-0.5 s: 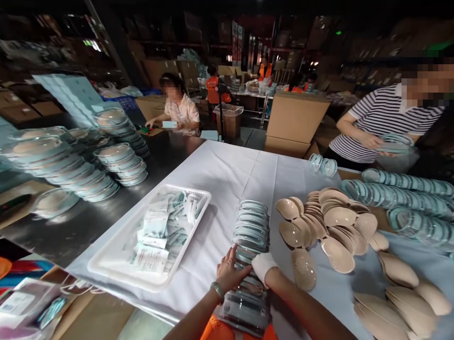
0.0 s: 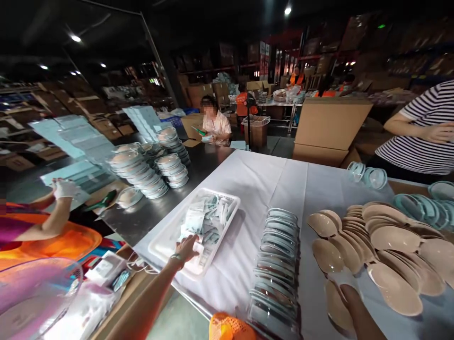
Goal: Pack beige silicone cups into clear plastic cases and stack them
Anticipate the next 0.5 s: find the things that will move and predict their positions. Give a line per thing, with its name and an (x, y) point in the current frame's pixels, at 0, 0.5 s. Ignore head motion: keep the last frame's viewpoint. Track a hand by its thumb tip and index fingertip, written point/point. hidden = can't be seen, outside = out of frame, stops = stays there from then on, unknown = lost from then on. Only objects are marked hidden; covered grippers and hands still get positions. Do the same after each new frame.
white and teal packet: (192, 249) (246, 257)
left hand: (202, 250)/(203, 242) (241, 247)/(245, 247)

